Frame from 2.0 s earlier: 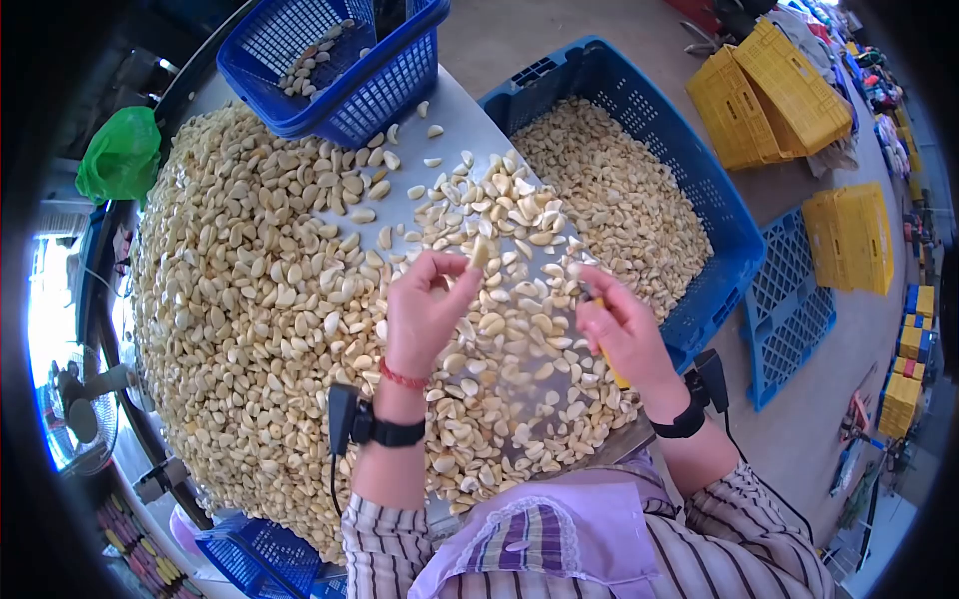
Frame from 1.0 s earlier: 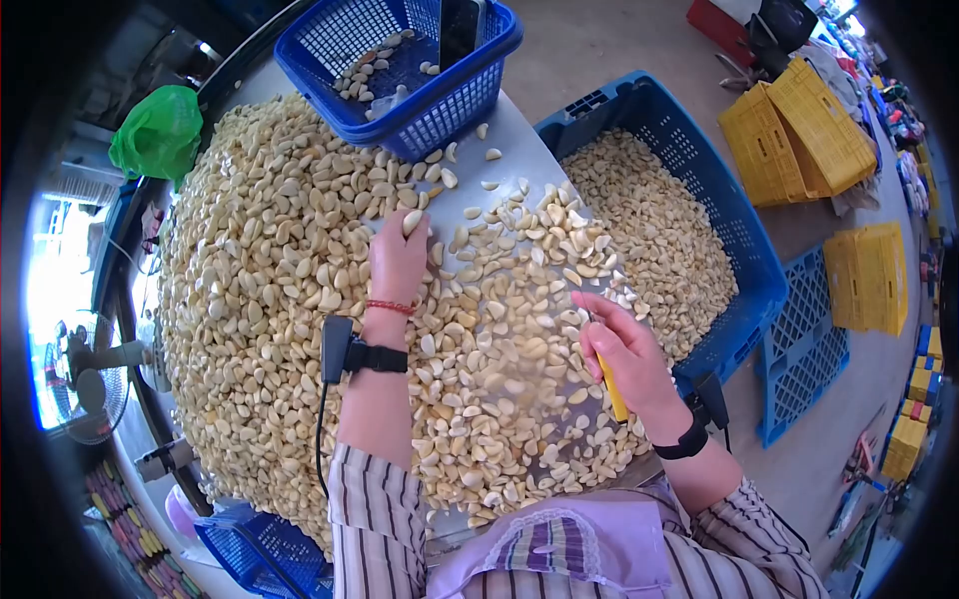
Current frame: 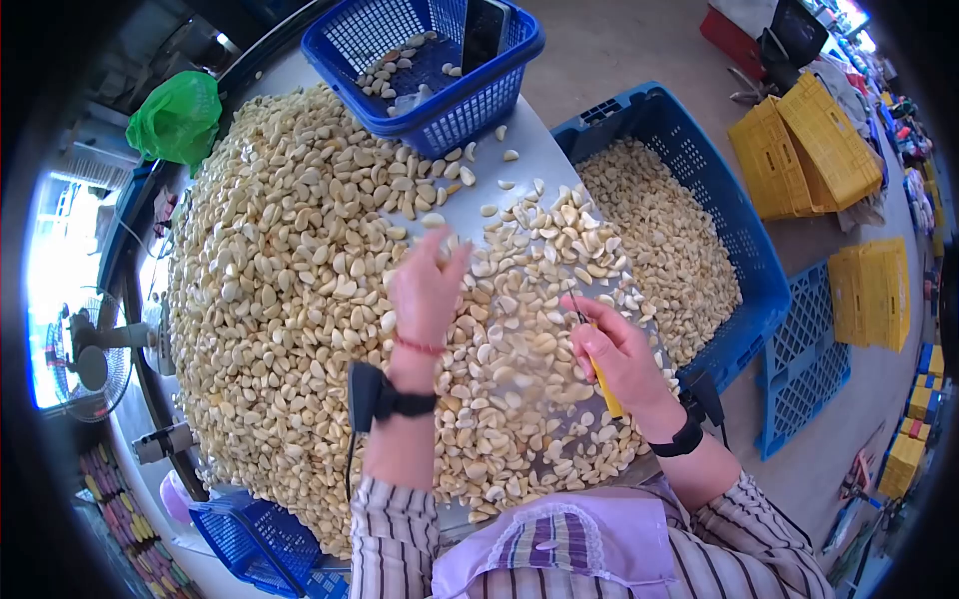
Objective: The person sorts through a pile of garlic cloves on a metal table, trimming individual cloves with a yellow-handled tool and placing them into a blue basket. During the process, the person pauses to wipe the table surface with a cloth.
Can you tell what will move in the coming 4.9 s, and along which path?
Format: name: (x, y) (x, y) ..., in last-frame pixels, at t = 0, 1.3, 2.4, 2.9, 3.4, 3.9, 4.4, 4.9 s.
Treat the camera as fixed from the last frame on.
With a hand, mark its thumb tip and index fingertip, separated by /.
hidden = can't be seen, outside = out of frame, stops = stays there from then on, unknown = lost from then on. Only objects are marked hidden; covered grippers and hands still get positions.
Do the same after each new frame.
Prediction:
yellow-handled utility knife: (599, 370) (558, 425) (578, 485) (583, 476) (540, 514) (564, 512) (574, 507) (660, 461)
handful of garlic cloves: (437, 270) (403, 470) (465, 500) (481, 482) (494, 499) (504, 493) (484, 519) (536, 458)
left hand: (470, 260)/(454, 249) (420, 457)/(417, 441) (494, 498)/(486, 475) (482, 486)/(487, 476) (497, 506)/(495, 489) (506, 500)/(498, 495) (471, 518)/(471, 508) (558, 459)/(555, 444)
right hand: (584, 332)/(568, 307) (548, 429)/(548, 381) (549, 474)/(541, 436) (560, 483)/(553, 444) (523, 529)/(505, 476) (532, 509)/(508, 471) (539, 493)/(518, 452) (661, 413)/(632, 393)

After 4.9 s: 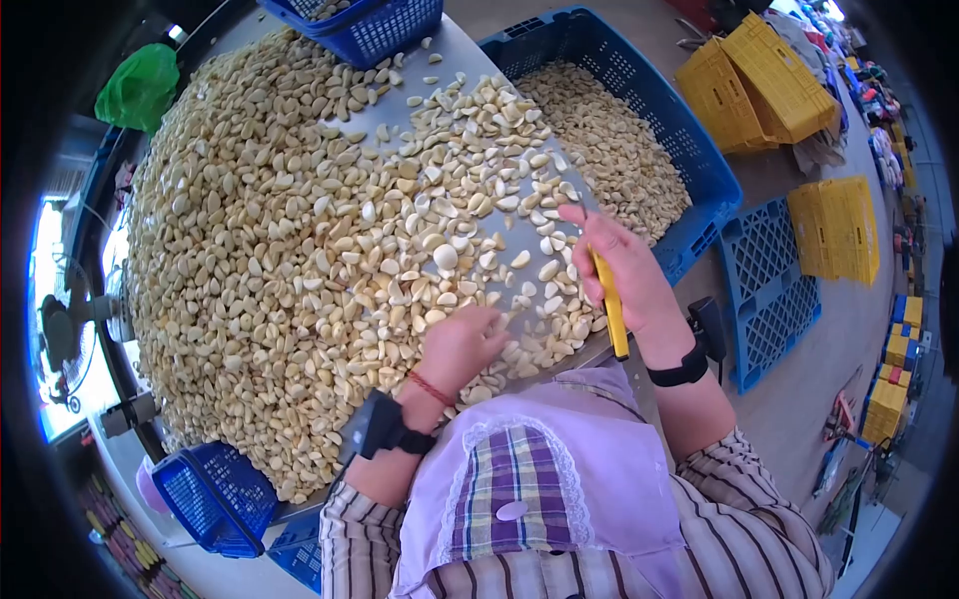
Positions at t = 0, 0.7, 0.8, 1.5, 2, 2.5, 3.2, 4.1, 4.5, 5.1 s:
yellow-handled utility knife: (608, 292) (552, 304) (564, 299) (505, 305) (544, 298) (540, 280) (540, 277) (435, 357) (462, 344) (411, 350)
handful of garlic cloves: (477, 332) (408, 364) (403, 333) (434, 320) (288, 392) hidden hidden hidden hidden hidden
handful of garlic cloves: hidden hidden hidden hidden hidden hidden hidden (398, 347) (291, 374) (350, 346)
left hand: (500, 331)/(496, 316) (400, 342)/(421, 328) (392, 315)/(417, 293) (437, 298)/(456, 292) (261, 392)/(276, 359) (233, 443)/(199, 427) (290, 322)/(256, 282) (383, 364)/(386, 346) (285, 349)/(291, 346) (352, 356)/(346, 342)
right hand: (591, 222)/(560, 219) (516, 307)/(498, 278) (531, 276)/(514, 257) (483, 316)/(468, 262) (515, 251)/(490, 237) (522, 221)/(501, 216) (526, 202)/(496, 211) (418, 382)/(392, 331) (419, 327)/(402, 304) (390, 371)/(368, 319)

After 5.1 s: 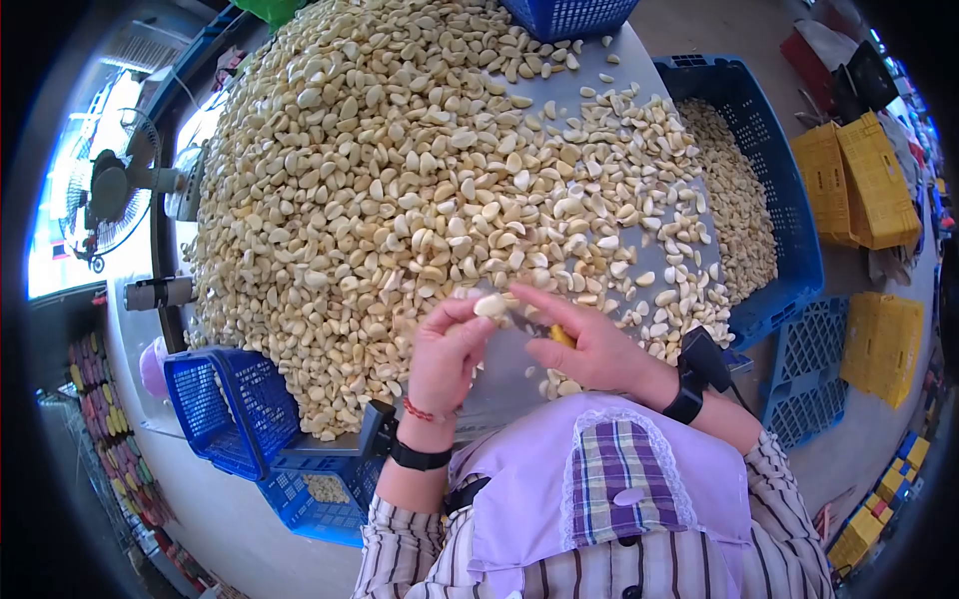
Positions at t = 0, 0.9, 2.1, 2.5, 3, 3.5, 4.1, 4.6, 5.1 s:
yellow-handled utility knife: (559, 334) (593, 325) (595, 334) (602, 324) (580, 322) (605, 309) (592, 309) (608, 306) (586, 304)
handful of garlic cloves: (485, 308) (405, 275) (419, 283) (430, 222) (509, 315) (463, 203) (509, 299) (412, 182) (529, 274)
left hand: (484, 319)/(481, 302) (418, 251)/(417, 247) (396, 262)/(418, 248) (457, 211)/(450, 206) (514, 309)/(509, 314) (484, 197)/(471, 195) (504, 284)/(514, 279) (431, 169)/(422, 162) (530, 274)/(529, 263)
right hand: (533, 348)/(519, 288) (566, 311)/(553, 274) (565, 308)/(547, 268) (575, 299)/(562, 260) (551, 328)/(533, 278) (580, 299)/(563, 260) (565, 311)/(549, 261) (580, 292)/(566, 253) (560, 309)/(559, 243)

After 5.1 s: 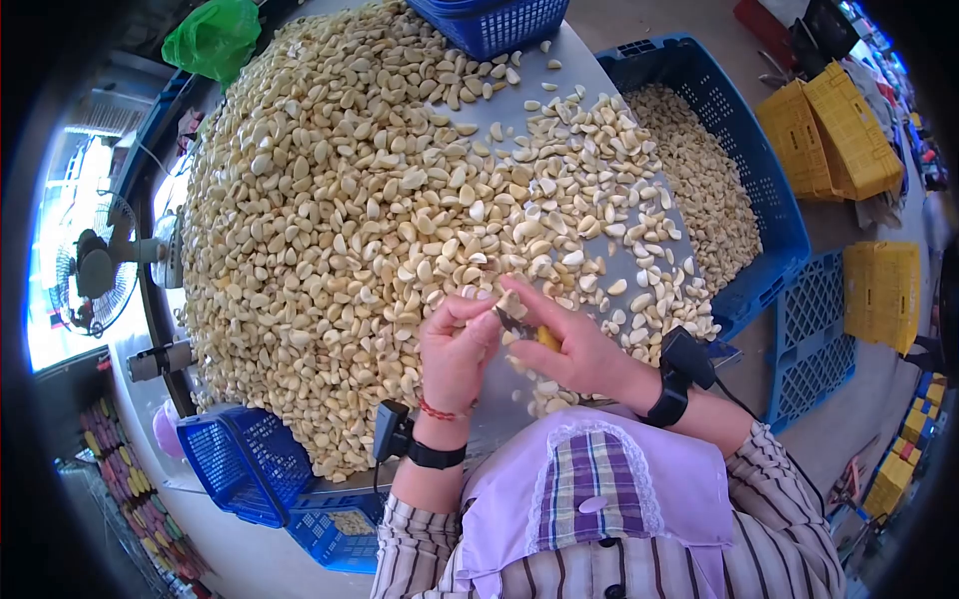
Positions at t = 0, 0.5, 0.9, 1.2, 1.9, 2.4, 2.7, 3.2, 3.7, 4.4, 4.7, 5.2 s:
yellow-handled utility knife: (544, 337) (574, 348) (583, 328) (550, 339) (593, 354) (577, 361) (582, 360) (535, 365) (535, 375) (571, 362) (562, 343) (528, 363)
handful of garlic cloves: (485, 314) (378, 260) (383, 237) (473, 313) (218, 465) hidden hidden hidden hidden hidden hidden hidden
handful of garlic cloves: hidden hidden hidden hidden hidden hidden (417, 283) (487, 348) (486, 352) (360, 270) (363, 270) (452, 360)
left hand: (486, 315)/(485, 304) (359, 233)/(370, 225) (401, 223)/(398, 223) (482, 312)/(468, 307) (198, 450)/(200, 446) (334, 325)/(312, 315) (433, 278)/(419, 277) (490, 366)/(472, 352) (472, 363)/(465, 354) (370, 264)/(364, 253) (379, 263)/(374, 257) (475, 351)/(470, 346)
right hand: (518, 347)/(510, 280) (543, 305)/(526, 266) (551, 314)/(538, 267) (526, 353)/(516, 286) (564, 310)/(549, 274) (546, 318)/(533, 290) (550, 328)/(540, 297) (508, 373)/(488, 321) (516, 388)/(492, 323) (539, 323)/(521, 297) (532, 338)/(520, 304) (503, 383)/(482, 316)

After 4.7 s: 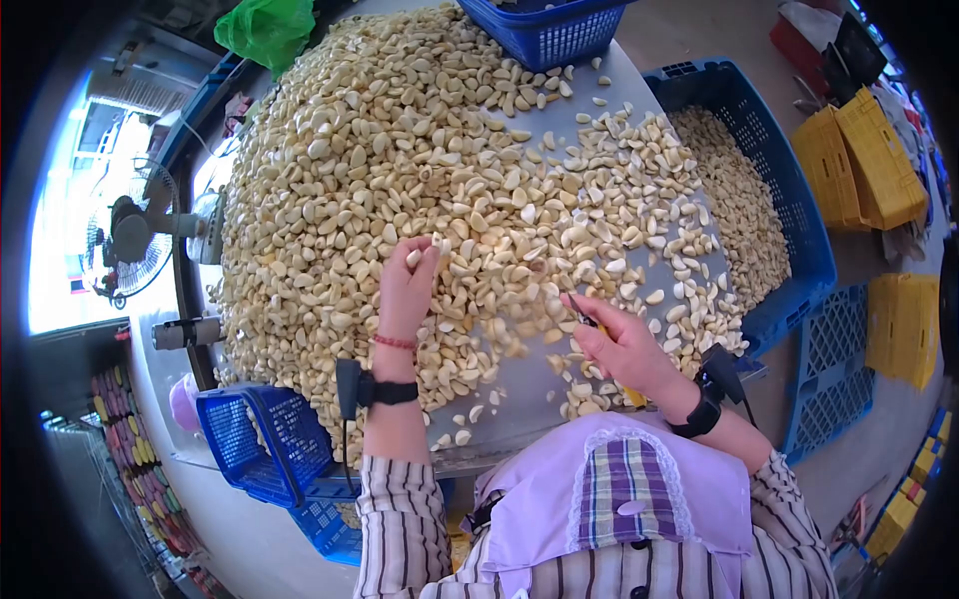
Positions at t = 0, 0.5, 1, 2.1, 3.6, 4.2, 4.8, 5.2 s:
yellow-handled utility knife: (605, 341) (575, 355) (598, 349) (588, 338) (619, 342) (632, 316) (623, 320) (643, 328)
handful of garlic cloves: (415, 259) (501, 349) (377, 246) (492, 299) (505, 272) (511, 223) (567, 277) (550, 276)
left hand: (432, 253)/(427, 247) (523, 341)/(519, 336) (386, 233)/(376, 231) (503, 306)/(497, 285) (496, 243)/(505, 239) (530, 226)/(527, 221) (557, 261)/(556, 270) (530, 261)/(545, 257)
right hand: (578, 333)/(567, 302) (550, 372)/(534, 308) (571, 327)/(560, 291) (564, 345)/(559, 287) (589, 319)/(578, 275) (613, 297)/(605, 261) (597, 299)/(585, 260) (628, 278)/(603, 250)

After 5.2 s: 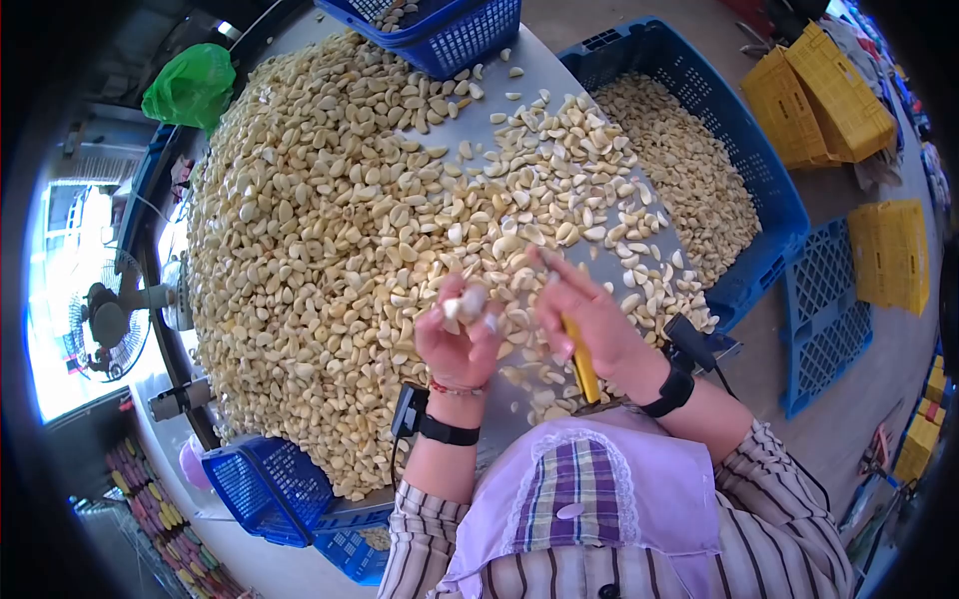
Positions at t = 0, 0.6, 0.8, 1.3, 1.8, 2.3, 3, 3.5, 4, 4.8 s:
yellow-handled utility knife: (575, 341) (588, 341) (580, 323) (553, 328) (559, 333) (532, 374) (533, 404) (572, 363) (495, 395) (508, 401)
handful of garlic cloves: (465, 307) (451, 247) (471, 277) (501, 333) (474, 342) (479, 363) (429, 392) hidden hidden hidden
left hand: (441, 297)/(456, 288) (468, 241)/(456, 231) (472, 266)/(483, 261) (494, 317)/(510, 314) (455, 334)/(486, 314) (472, 362)/(466, 344) (400, 400)/(400, 389) (225, 467)/(201, 476) (403, 401)/(397, 398) (368, 413)/(366, 412)
right hand: (547, 294)/(521, 265) (565, 281)/(540, 263) (551, 305)/(537, 267) (531, 333)/(510, 291) (538, 338)/(520, 288) (509, 394)/(490, 322) (499, 388)/(475, 339) (549, 320)/(535, 287) (476, 408)/(460, 358) (477, 400)/(460, 367)

